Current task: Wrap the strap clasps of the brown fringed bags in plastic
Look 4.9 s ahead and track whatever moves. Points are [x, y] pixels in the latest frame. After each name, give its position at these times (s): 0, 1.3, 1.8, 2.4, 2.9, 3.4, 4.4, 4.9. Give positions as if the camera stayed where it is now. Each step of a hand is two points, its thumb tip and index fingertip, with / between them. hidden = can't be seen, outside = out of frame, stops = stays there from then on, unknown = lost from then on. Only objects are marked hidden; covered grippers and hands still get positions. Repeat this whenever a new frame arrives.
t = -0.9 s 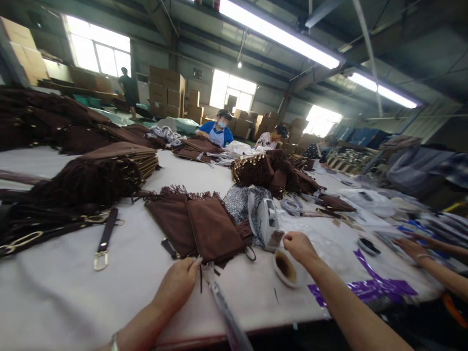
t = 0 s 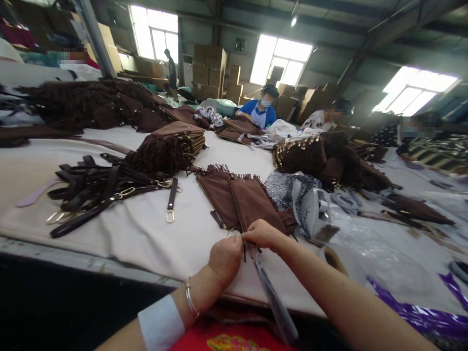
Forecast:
brown fringed bag with wrist strap: [254, 205] [255, 202] [256, 203] [256, 205] [259, 209] [258, 208] [258, 206] [261, 213]
clear plastic strap sleeve: [272, 292] [273, 294] [272, 294] [272, 296] [277, 302] [276, 302] [276, 308] [280, 309]
left hand: [235, 245]/[237, 248] [236, 244]/[237, 247] [239, 242]/[238, 246] [240, 239]/[238, 246] [245, 240]/[242, 249] [243, 238]/[241, 246] [243, 240]/[240, 247] [268, 280]/[267, 268]
right hand: [244, 238]/[250, 243] [247, 241]/[247, 242] [246, 239]/[249, 246] [251, 243]/[247, 234] [247, 245]/[248, 239] [248, 244]/[247, 240] [243, 240]/[241, 231] [258, 250]/[258, 249]

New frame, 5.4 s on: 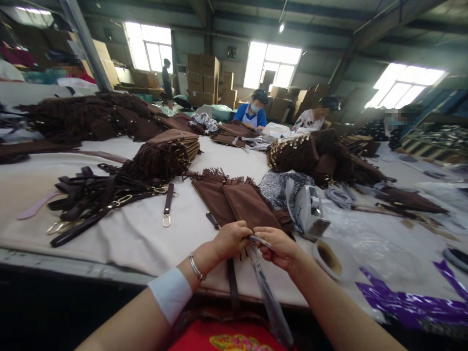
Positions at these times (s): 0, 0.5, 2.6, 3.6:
brown fringed bag with wrist strap: [212, 198] [214, 198] [227, 199] [229, 199]
left hand: [250, 241]/[255, 243] [232, 232]/[233, 229] [212, 244]/[212, 249] [240, 222]/[229, 214]
right hand: [252, 235]/[253, 233] [272, 241]/[271, 247] [279, 247]/[276, 245] [255, 259]/[252, 271]

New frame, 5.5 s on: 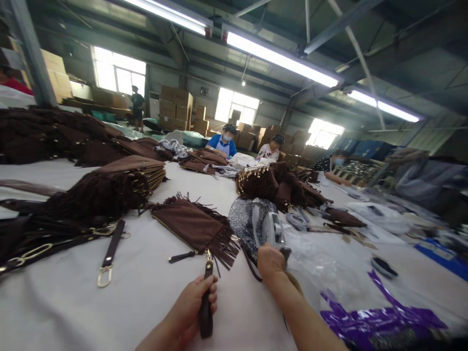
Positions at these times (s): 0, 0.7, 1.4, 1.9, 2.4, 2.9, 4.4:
brown fringed bag with wrist strap: [190, 224] [190, 230] [188, 230] [189, 234] stops
clear plastic strap sleeve: [256, 251] [247, 294] [226, 280] [239, 331] [231, 322] [231, 333] outside
left hand: [216, 277]/[214, 279] [225, 291]/[221, 273] [213, 294]/[216, 307] [214, 278]/[213, 274] [216, 296]/[216, 294] [214, 294]/[211, 291] [203, 261]/[207, 265]
right hand: [264, 253]/[261, 257] [230, 276]/[237, 281] [230, 276]/[232, 285] [234, 311]/[237, 323] [233, 310]/[233, 325] [226, 308]/[230, 323] [223, 345]/outside

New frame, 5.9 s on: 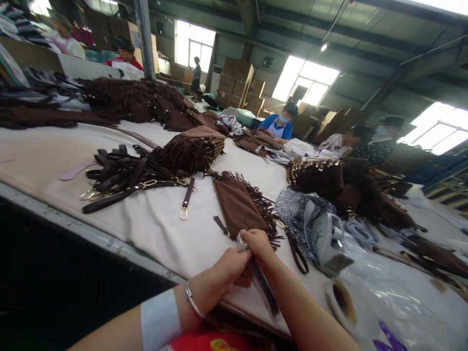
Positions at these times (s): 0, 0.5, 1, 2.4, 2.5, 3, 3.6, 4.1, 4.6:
brown fringed bag with wrist strap: [238, 206] [243, 208] [243, 212] [255, 206] [259, 208] [265, 215] [274, 226] [272, 232] [272, 232]
clear plastic strap sleeve: [261, 277] [250, 278] [217, 297] hidden hidden hidden [227, 271] [211, 294] hidden
left hand: [257, 248]/[256, 261] [253, 251]/[249, 255] [239, 258]/[236, 264] unknown
right hand: [242, 232]/[244, 241] [250, 265]/[256, 279] [251, 261]/[250, 270] [258, 241]/[261, 236] [262, 246]/[265, 241] unknown

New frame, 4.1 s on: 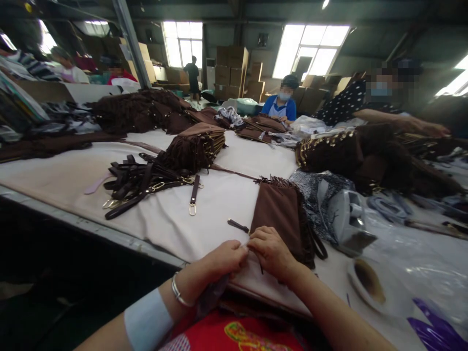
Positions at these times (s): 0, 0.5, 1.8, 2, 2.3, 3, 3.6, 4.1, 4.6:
clear plastic strap sleeve: [223, 280] hidden [253, 247] [253, 247] [253, 246] [250, 254] [248, 251] [246, 260] [246, 263]
left hand: [251, 252]/[246, 260] [248, 255]/[249, 263] [257, 249]/[253, 261] [257, 249]/[252, 261] [258, 250]/[253, 261] [247, 260]/[248, 272] [245, 263]/[247, 258] [248, 255]/[246, 256] [249, 255]/[247, 260]
right hand: [251, 248]/[248, 250] [249, 249]/[246, 250] [365, 213]/[363, 219] [376, 222]/[372, 227] [375, 243]/[368, 248] [250, 256]/[255, 271] [245, 254]/[255, 265] [251, 264]/[250, 272] [251, 259]/[253, 269]

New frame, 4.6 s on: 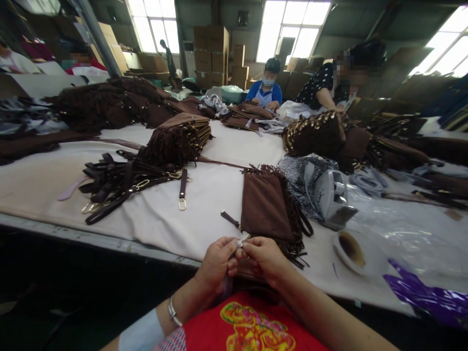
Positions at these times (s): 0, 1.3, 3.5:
clear plastic strap sleeve: [238, 250] [244, 279] [258, 243]
left hand: [240, 241]/[239, 247] [257, 244]/[253, 256] [269, 243]/[267, 245]
right hand: [242, 245]/[245, 254] [261, 252]/[254, 254] [263, 243]/[257, 241]

